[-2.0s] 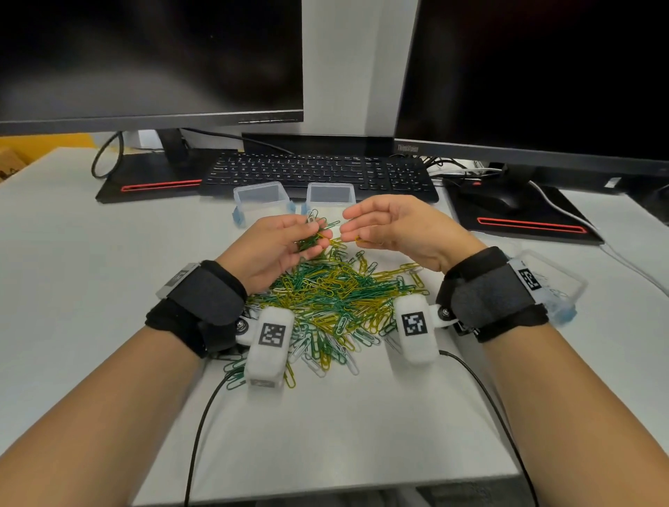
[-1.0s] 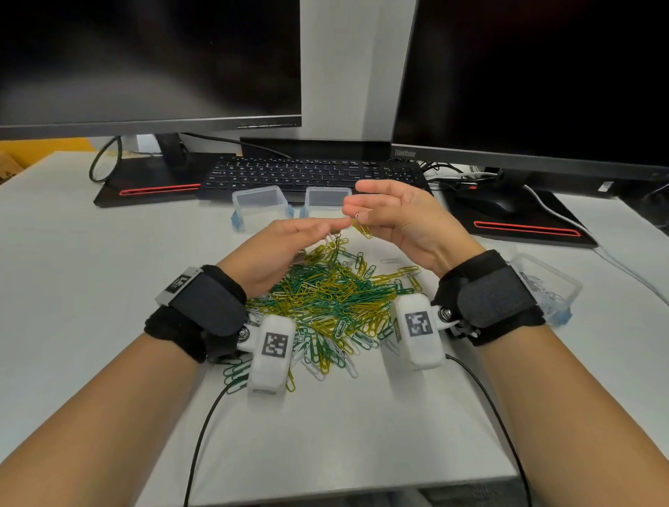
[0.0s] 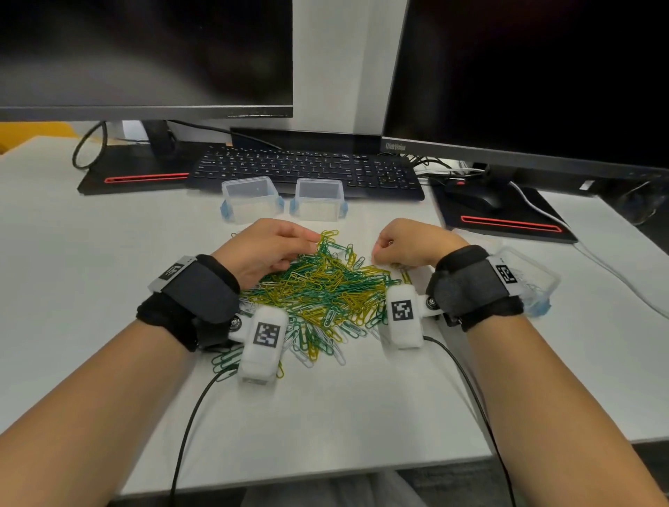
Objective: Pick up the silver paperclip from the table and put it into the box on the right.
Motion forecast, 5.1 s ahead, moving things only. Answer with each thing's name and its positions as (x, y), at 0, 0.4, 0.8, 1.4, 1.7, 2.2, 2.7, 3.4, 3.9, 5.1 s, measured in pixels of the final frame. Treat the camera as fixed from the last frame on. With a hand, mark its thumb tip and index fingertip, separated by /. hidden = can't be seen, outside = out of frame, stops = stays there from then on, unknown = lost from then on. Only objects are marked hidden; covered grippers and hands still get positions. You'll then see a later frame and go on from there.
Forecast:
few silver paperclips: (356, 223) (368, 228) hidden hidden hidden (359, 215) (345, 219) (313, 215) hidden hidden
left hand: (315, 247)/(320, 240) (314, 253)/(321, 250) (318, 266)/(316, 260) (305, 225)/(312, 228) (308, 239)/(311, 239) (316, 252)/(314, 253) (313, 227)/(318, 227) (306, 219)/(331, 184) (294, 205)/(307, 186) (326, 280)/(334, 254)
right hand: (375, 256)/(386, 260) (354, 215)/(343, 213) (343, 251)/(340, 252) (339, 229)/(338, 239) (342, 263)/(343, 259) (355, 211)/(356, 212) (341, 210)/(347, 213) (309, 218)/(306, 250) (545, 266)/(565, 276) (324, 270)/(316, 263)

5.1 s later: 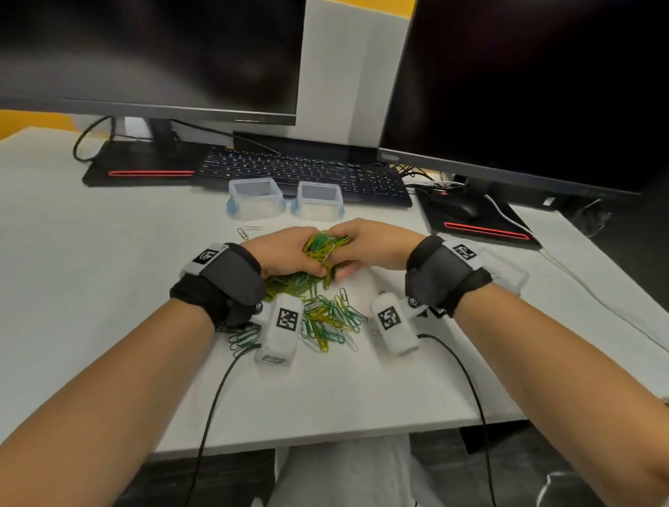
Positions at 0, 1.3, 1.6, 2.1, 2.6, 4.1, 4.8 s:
heap of green, yellow and silver paperclips: (319, 274) (318, 294) stops
silver paperclip: hidden hidden (338, 281) (332, 216) hidden (306, 224) (308, 226)
left hand: (328, 272)/(336, 250) (331, 277)/(340, 264) (332, 285)/(336, 276) (322, 231)/(326, 219) (307, 231)/(316, 225) (302, 223)/(303, 212) (308, 220)/(307, 205)
right hand: (327, 264)/(318, 257) (347, 263)/(343, 254) (349, 255)/(346, 254) (354, 236)/(347, 229) (311, 286)/(309, 279) (308, 264)/(308, 261) (303, 262)/(306, 265)

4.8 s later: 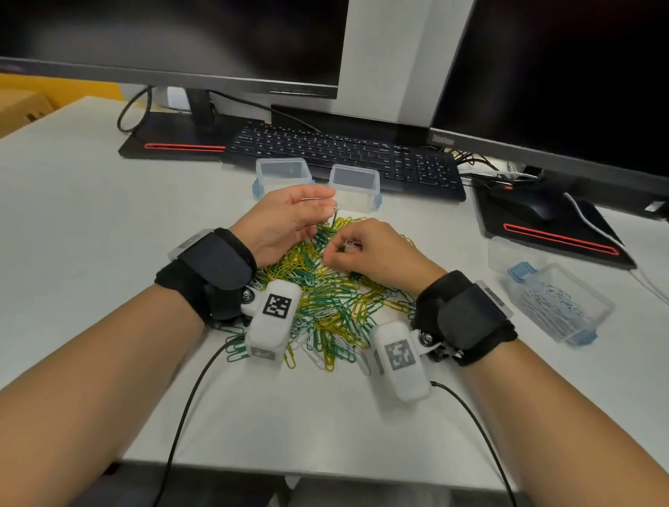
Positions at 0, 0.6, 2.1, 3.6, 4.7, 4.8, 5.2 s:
bunch of silver paperclips: hidden hidden hidden (330, 234) (323, 237) (313, 223) (304, 217)
left hand: (334, 211)/(335, 192) (337, 215)/(339, 195) (349, 235)/(356, 210) (349, 223)/(354, 226) (347, 223)/(352, 226) (340, 210)/(341, 210) (319, 196)/(327, 200)
right hand: (324, 258)/(326, 261) (376, 194)/(367, 202) (357, 207)/(372, 223) (362, 213)/(364, 219) (351, 228)/(348, 231) (357, 222)/(352, 223) (352, 253)/(353, 258)

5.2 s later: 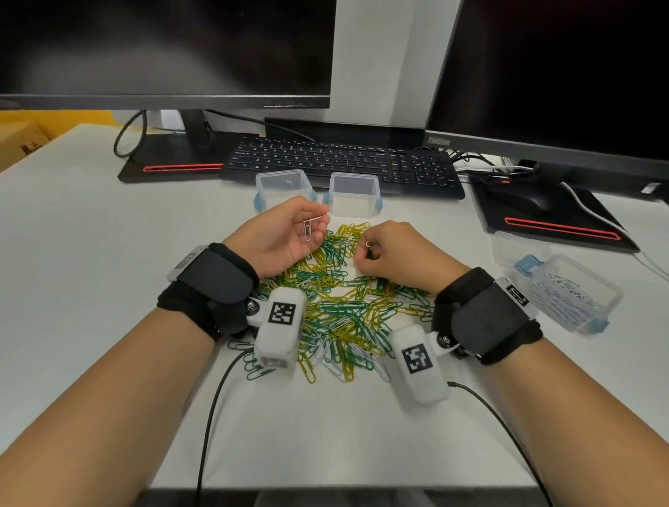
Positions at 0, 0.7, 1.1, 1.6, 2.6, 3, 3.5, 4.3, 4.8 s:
bunch of silver paperclips: (308, 228) (301, 231) (316, 246) (331, 240) (291, 232) (301, 241) (310, 242) stops
left hand: (321, 206)/(330, 210) (309, 209)/(319, 211) (334, 228)/(346, 231) (336, 208)/(362, 224) (307, 208)/(308, 214) (321, 215)/(328, 222) (334, 221)/(343, 225) (331, 230)/(345, 232) (338, 232)/(346, 238)
right hand: (359, 260)/(360, 265) (307, 290)/(309, 283) (334, 234)/(335, 239) (330, 192)/(305, 211) (351, 235)/(337, 216) (353, 235)/(349, 239) (350, 259)/(352, 255) (388, 279)/(386, 261) (396, 221)/(388, 210)

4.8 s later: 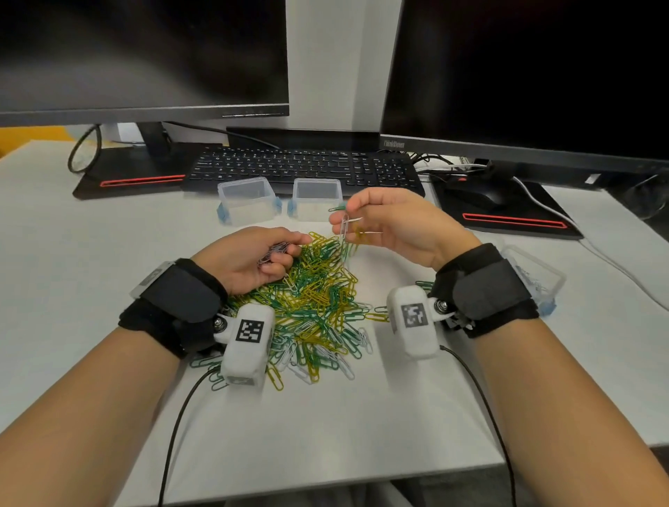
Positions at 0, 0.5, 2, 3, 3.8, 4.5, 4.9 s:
clear plastic box of silver paperclips: (531, 278) (531, 278) (531, 278) (531, 278) (531, 278) (388, 259) (375, 280)
bunch of silver paperclips: (275, 252) (277, 258) (274, 246) (383, 193) hidden hidden hidden
left hand: (301, 237)/(310, 242) (293, 286)/(304, 278) (294, 226)/(295, 228) (257, 171)/(286, 179) (237, 175)/(256, 179) (251, 185)/(269, 190) (291, 202)/(311, 211)
right hand: (355, 223)/(346, 213) (366, 244)/(353, 239) (348, 236)/(353, 247) (374, 178)/(365, 169) (509, 234)/(517, 224) (369, 258)/(374, 211) (327, 379)/(353, 325)

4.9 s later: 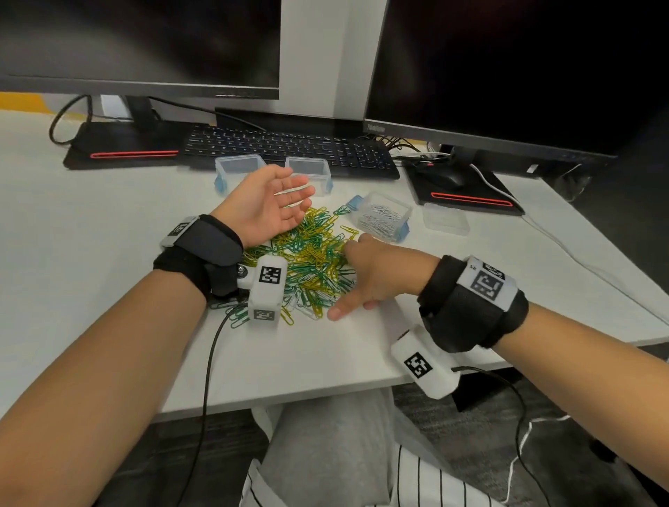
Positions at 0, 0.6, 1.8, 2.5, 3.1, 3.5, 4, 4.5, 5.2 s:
small tangle of silver and green paperclips: hidden (331, 220) (320, 213) (315, 211) (301, 211) (306, 212) (306, 209) (312, 208) (283, 201)
left hand: (293, 172)/(308, 181) (324, 205)/(343, 216) (304, 188)/(335, 201) (308, 194)/(335, 199) (309, 201)/(327, 198) (310, 205)/(324, 201) (310, 205)/(329, 202) (309, 200)/(332, 200) (302, 194)/(295, 195)
right hand: (328, 317)/(346, 278) (338, 219)/(332, 215) (339, 190)/(311, 178) (317, 196)/(306, 187) (315, 207)/(314, 207) (321, 205)/(319, 208) (320, 207)/(316, 203) (315, 192)/(314, 201) (354, 203)/(352, 206)

